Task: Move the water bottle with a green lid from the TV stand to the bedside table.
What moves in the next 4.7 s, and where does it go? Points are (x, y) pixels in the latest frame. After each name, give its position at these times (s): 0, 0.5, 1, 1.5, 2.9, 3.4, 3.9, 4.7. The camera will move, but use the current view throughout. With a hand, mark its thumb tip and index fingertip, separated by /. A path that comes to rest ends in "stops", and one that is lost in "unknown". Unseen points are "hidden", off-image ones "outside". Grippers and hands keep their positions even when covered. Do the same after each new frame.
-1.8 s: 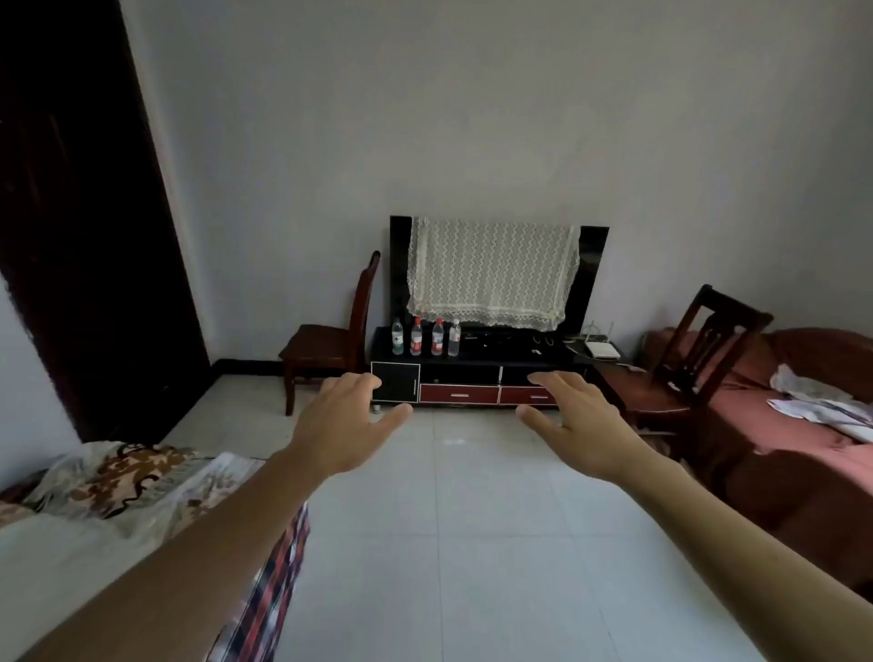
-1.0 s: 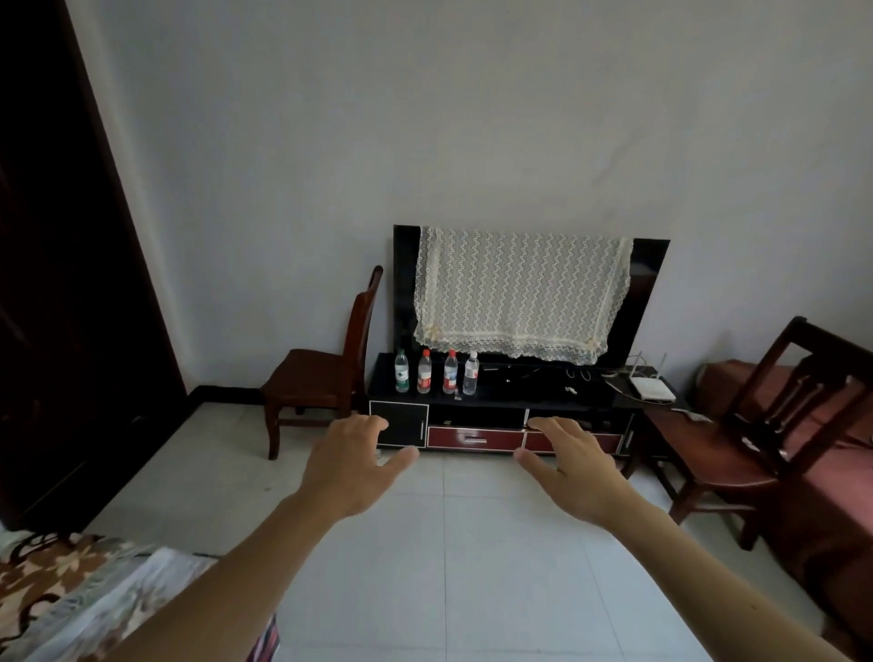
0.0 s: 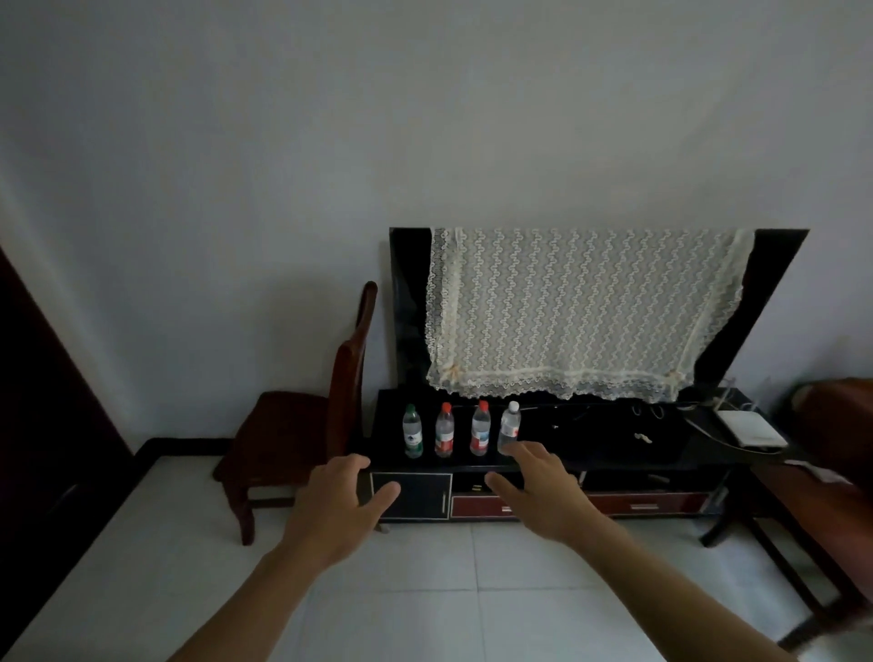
green-capped water bottle: (412, 431) (412, 431) (412, 431) (412, 431) (430, 363) (491, 316) (673, 408) hidden
left hand: (397, 481)/(371, 454) (411, 387)/(393, 380) (408, 387)/(395, 386) (416, 427)/(404, 417) (447, 365)/(432, 357) (507, 325)/(499, 310) (697, 438)/(700, 403) unknown
right hand: (486, 471)/(498, 438) (458, 383)/(469, 375) (436, 391)/(443, 383) (426, 433)/(432, 424) (454, 409)/(445, 399) (505, 385)/(500, 375) (683, 500)/(671, 493) unknown

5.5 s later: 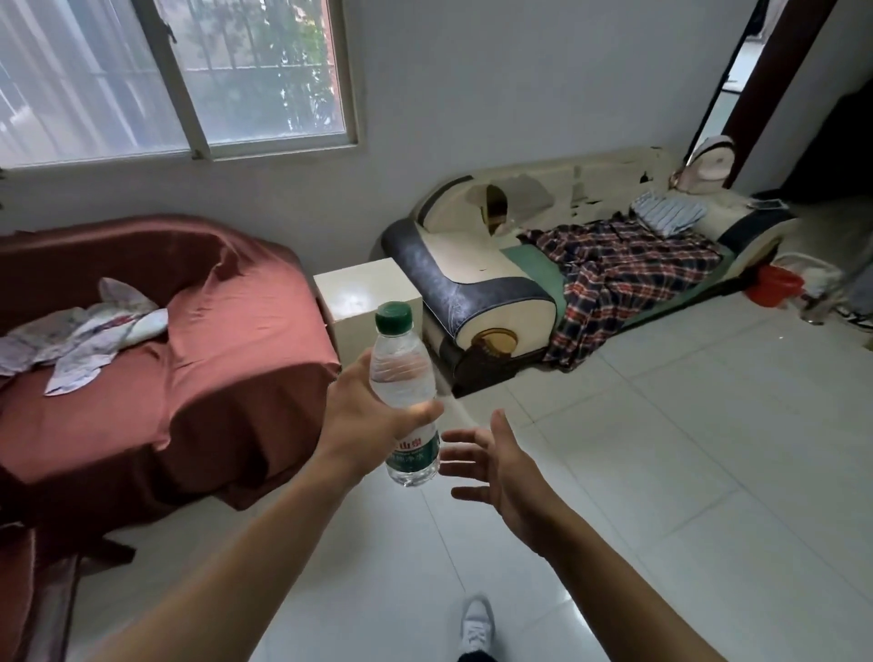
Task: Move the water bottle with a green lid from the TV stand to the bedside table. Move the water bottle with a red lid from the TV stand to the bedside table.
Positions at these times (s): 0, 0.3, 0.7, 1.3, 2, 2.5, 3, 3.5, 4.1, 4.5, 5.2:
green-capped water bottle: (405, 396) (422, 283) (409, 216) (375, 170) (355, 186) (330, 241) (327, 252) (327, 249) (327, 249) (327, 249) hidden
left hand: (445, 406)/(417, 371) (450, 292)/(427, 269) (430, 222)/(409, 209) (389, 177)/(367, 163) (367, 192)/(349, 185) (340, 245)/(325, 239) (336, 257)/(323, 250) (333, 254)/(319, 251) (320, 207)/(307, 211) (303, 174)/(288, 195) (229, 307)/(198, 346)
right hand: (493, 412)/(439, 438) (478, 301)/(440, 329) (455, 230)/(426, 256) (411, 193)/(389, 211) (388, 195)/(375, 207) (360, 232)/(354, 244) (346, 263)/(347, 264) (344, 260)/(347, 263) (344, 205)/(340, 207) (323, 173)/(313, 171) (238, 294)/(202, 294)

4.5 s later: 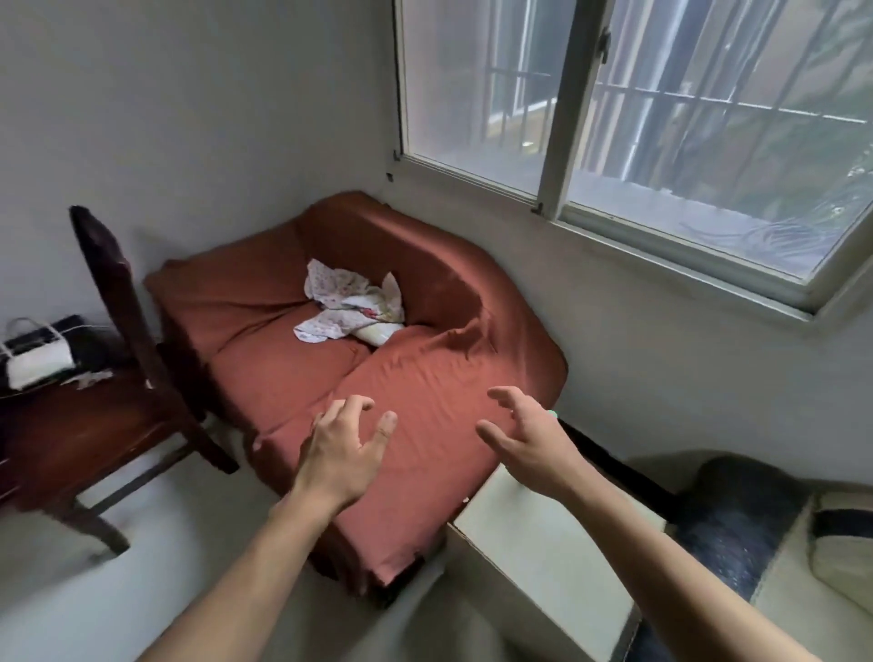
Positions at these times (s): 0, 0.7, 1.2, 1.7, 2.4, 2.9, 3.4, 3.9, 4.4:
left hand: (395, 413)/(377, 409) outside outside outside unknown
right hand: (475, 421)/(485, 390) outside outside outside outside outside outside outside outside

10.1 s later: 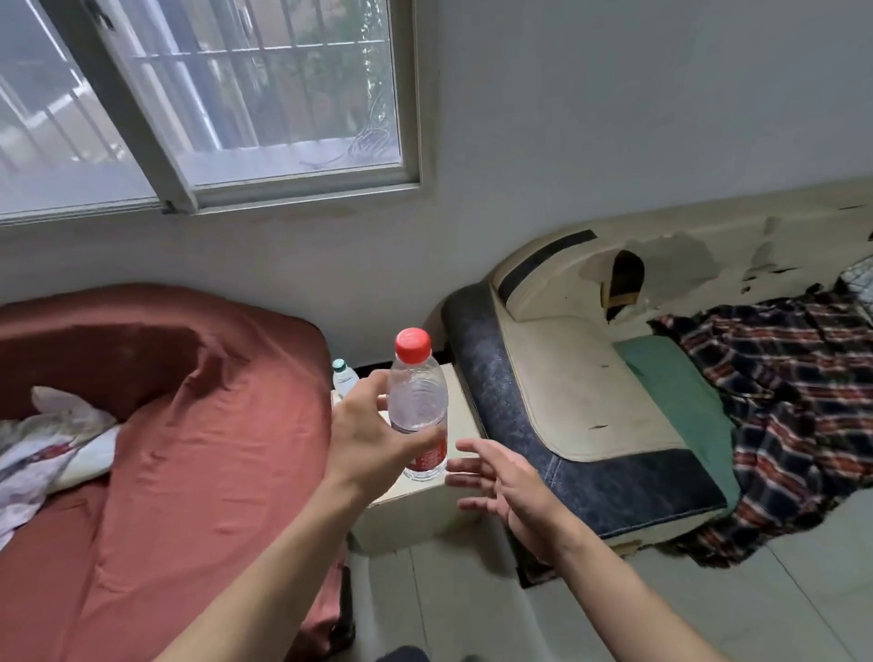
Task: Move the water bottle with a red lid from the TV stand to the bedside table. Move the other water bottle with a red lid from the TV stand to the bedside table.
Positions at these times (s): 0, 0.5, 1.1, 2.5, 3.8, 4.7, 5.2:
red-capped water bottle: (417, 405) (405, 330) (395, 341) (392, 360) (392, 360) hidden hidden
left hand: (443, 429)/(418, 390) (420, 345)/(403, 322) (409, 351)/(393, 337) (400, 374)/(381, 371) (68, 559)/(12, 595) unknown
right hand: (470, 444)/(454, 450) (455, 357)/(430, 377) (439, 349)/(427, 365) (424, 354)/(416, 366) (213, 374)/(197, 409) unknown

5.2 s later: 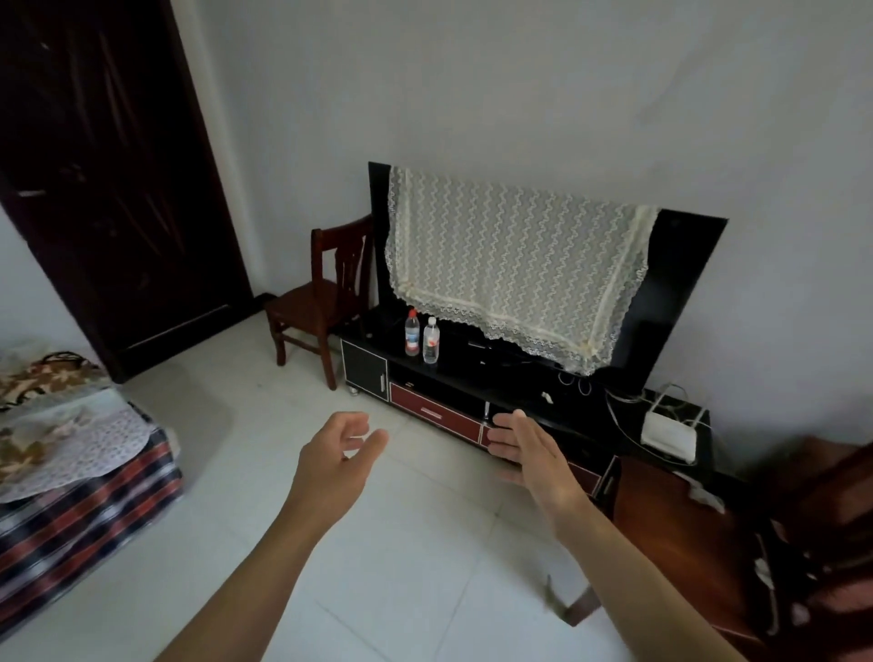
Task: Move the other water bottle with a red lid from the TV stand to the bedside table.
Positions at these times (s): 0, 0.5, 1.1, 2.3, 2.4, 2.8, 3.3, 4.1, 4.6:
red-capped water bottle with red and blue label: (412, 333) (412, 333) (412, 333) (412, 333) (412, 333) (414, 332) (412, 330) (396, 240) (374, 240)
left hand: (383, 427)/(372, 413) (340, 333)/(336, 331) (331, 279)/(330, 280) (372, 302)/(373, 305) (375, 309)/(376, 312) (388, 328)/(389, 330) (392, 317)/(394, 320) (390, 259)/(397, 259) (363, 243)/(377, 258)
right hand: (519, 411)/(491, 418) (425, 324)/(415, 336) (390, 279)/(383, 286) (396, 310)/(407, 312) (396, 314)/(411, 313) (401, 327)/(417, 325) (400, 325)/(415, 324) (382, 234)/(399, 231) (361, 230)/(376, 229)

